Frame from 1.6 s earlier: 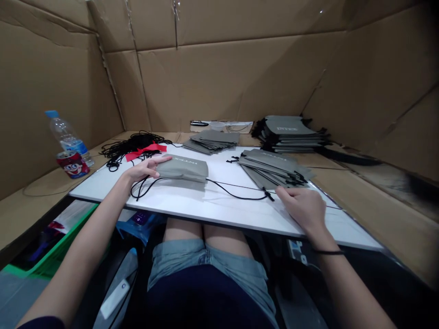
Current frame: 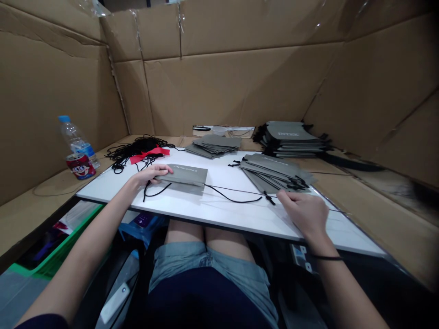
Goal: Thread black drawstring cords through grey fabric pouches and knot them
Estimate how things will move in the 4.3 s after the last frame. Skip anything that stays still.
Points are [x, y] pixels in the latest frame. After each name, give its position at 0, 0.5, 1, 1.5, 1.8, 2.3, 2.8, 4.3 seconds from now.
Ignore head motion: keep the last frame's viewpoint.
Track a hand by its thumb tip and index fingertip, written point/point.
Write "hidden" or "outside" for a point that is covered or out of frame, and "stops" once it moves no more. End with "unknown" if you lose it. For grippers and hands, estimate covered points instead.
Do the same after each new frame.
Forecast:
grey fabric pouch: [182, 175] [178, 173] [173, 168] [168, 163] [163, 157] [175, 166] [171, 158] [175, 189]
black drawstring cord: [226, 197] [220, 193] [209, 186] [204, 181] [190, 171] [195, 173] [170, 188] [206, 193]
long wire threading needle: [264, 195] [266, 194] [262, 188] [279, 185] [283, 182] [284, 184] stops
left hand: [170, 173]/[172, 175] [164, 171]/[165, 170] [159, 166]/[159, 165] [153, 162]/[154, 161] [150, 158]/[150, 157] [151, 157]/[166, 158] [160, 168]/[163, 159] [189, 185]/[205, 174]
right hand: [281, 192]/[281, 203] [282, 193]/[281, 201] [294, 192]/[291, 201] [308, 192]/[305, 196] [311, 192]/[304, 196] [304, 191]/[296, 198] [301, 191]/[293, 199] [300, 189]/[293, 200]

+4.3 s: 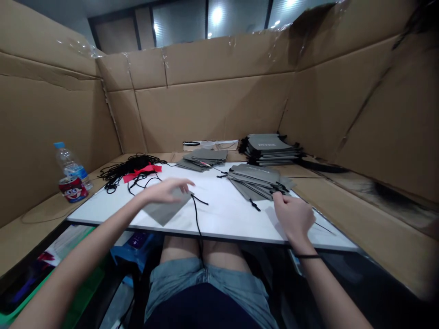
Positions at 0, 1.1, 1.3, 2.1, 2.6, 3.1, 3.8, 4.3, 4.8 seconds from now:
grey fabric pouch: [166, 204] [157, 199] [157, 199] [156, 200] [156, 201] [161, 201] [159, 199] stops
black drawstring cord: [195, 206] [190, 197] [190, 197] [188, 197] [188, 198] [196, 191] [197, 196] stops
long wire threading needle: [265, 193] [259, 190] [260, 192] [260, 193] [258, 195] [256, 196] [259, 202] stops
left hand: [179, 198]/[193, 188] [192, 179]/[195, 179] [193, 177]/[196, 181] [192, 176]/[193, 182] [192, 177]/[195, 176] [183, 172]/[185, 173] [185, 192]/[189, 189] [189, 190]/[187, 191] [188, 188]/[187, 190]
right hand: [278, 195]/[275, 205] [276, 196]/[274, 206] [276, 196]/[273, 207] [272, 195]/[271, 208] [268, 196]/[268, 210] [269, 197]/[268, 209] [269, 202]/[271, 211] stops

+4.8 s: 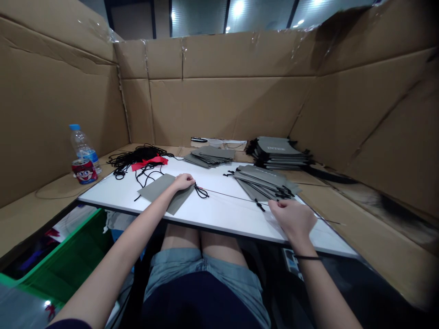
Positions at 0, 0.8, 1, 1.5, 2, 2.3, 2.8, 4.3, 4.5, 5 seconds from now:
grey fabric pouch: [163, 191] [164, 191] [163, 191] [163, 191] [164, 191] [163, 190] [164, 192] hidden [169, 198] [169, 199]
right hand: [274, 203]/[275, 212] [271, 203]/[272, 210] [270, 203]/[271, 209] [267, 204]/[269, 214] [268, 203]/[267, 210] [272, 203]/[271, 212] [275, 198]/[278, 215] [279, 199]/[282, 215] [274, 200]/[279, 216] [277, 202]/[283, 219]

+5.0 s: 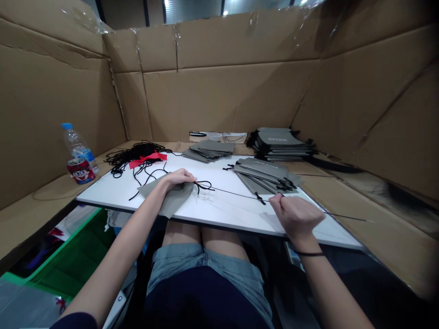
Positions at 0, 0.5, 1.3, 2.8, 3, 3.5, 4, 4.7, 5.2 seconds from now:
grey fabric pouch: [168, 196] [169, 196] [170, 196] [169, 197] [177, 200] [175, 198] [177, 200] [185, 202] [191, 215]
black drawstring cord: [203, 185] [203, 186] [203, 186] [203, 189] [211, 194] [207, 190] [214, 196] [217, 191] [224, 193]
long wire threading needle: [272, 200] [273, 202] [271, 200] [254, 202] [247, 200] [247, 200] [238, 199] [236, 190] [236, 187]
left hand: [198, 181]/[193, 185] [198, 179]/[190, 184] [201, 179]/[193, 184] [200, 184]/[194, 188] [208, 188]/[202, 191] [203, 181]/[198, 188] [209, 185]/[205, 191] [197, 180]/[191, 183] [194, 186]/[189, 189]
right hand: [279, 195]/[285, 212] [279, 196]/[288, 214] [276, 194]/[285, 213] [255, 200]/[261, 207] [250, 200]/[256, 206] [256, 200]/[262, 207] [243, 197]/[252, 208] [246, 190]/[254, 200] [252, 184]/[256, 191]

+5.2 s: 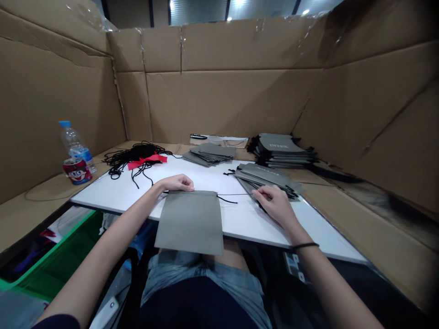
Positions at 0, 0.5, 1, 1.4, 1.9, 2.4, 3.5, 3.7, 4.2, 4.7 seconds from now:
grey fabric pouch: [191, 221] [199, 236] [210, 255] [222, 238] [242, 195] [247, 188] [257, 233] [259, 232] [249, 225] [238, 223]
black drawstring cord: [225, 199] [233, 202] [241, 208] [166, 248] [196, 217] [199, 219] [181, 231] [182, 231] [187, 228] [191, 223]
long wire threading needle: [237, 194] [240, 196] [243, 201] [246, 184] [255, 139] [237, 120] [277, 158] [277, 158] [255, 173] [252, 180]
left hand: [195, 191]/[189, 193] [202, 194]/[193, 198] [212, 214]/[198, 217] [210, 200]/[205, 206] [217, 177]/[216, 183] [216, 180]/[217, 185] [229, 184]/[221, 193] [232, 187]/[224, 196] [215, 184]/[212, 191] [199, 202]/[194, 206]
right hand: [254, 191]/[257, 199] [258, 191]/[262, 199] [259, 190]/[264, 198] [267, 180]/[267, 182] [279, 93]/[272, 115] [237, 29]/[238, 73] [311, 107]/[317, 122] [308, 103]/[317, 125] [281, 141]/[282, 151] [282, 162]/[279, 168]

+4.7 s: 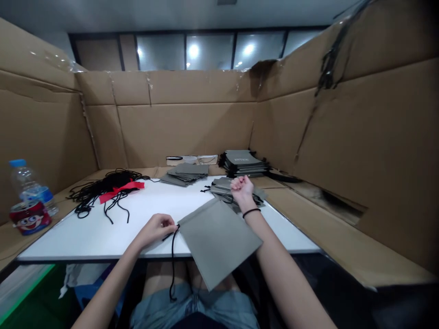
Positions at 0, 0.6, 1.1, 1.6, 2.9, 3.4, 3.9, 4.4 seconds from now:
grey fabric pouch: [218, 239] [205, 220] [203, 218] [190, 215] [191, 183] [191, 188] [196, 208] [196, 211]
black drawstring cord: [173, 251] [163, 234] [164, 233] [158, 229] [165, 190] [163, 190] [164, 206] [162, 208]
long wire threading needle: [225, 194] [221, 184] [217, 183] [214, 182] [221, 174] [221, 174] [219, 179] [218, 180]
left hand: [179, 226]/[175, 231] [156, 200]/[157, 205] [163, 208]/[163, 206] [159, 206]/[155, 203] [157, 203]/[159, 195] [152, 202]/[153, 200] [156, 207]/[158, 205] [154, 201]/[155, 201]

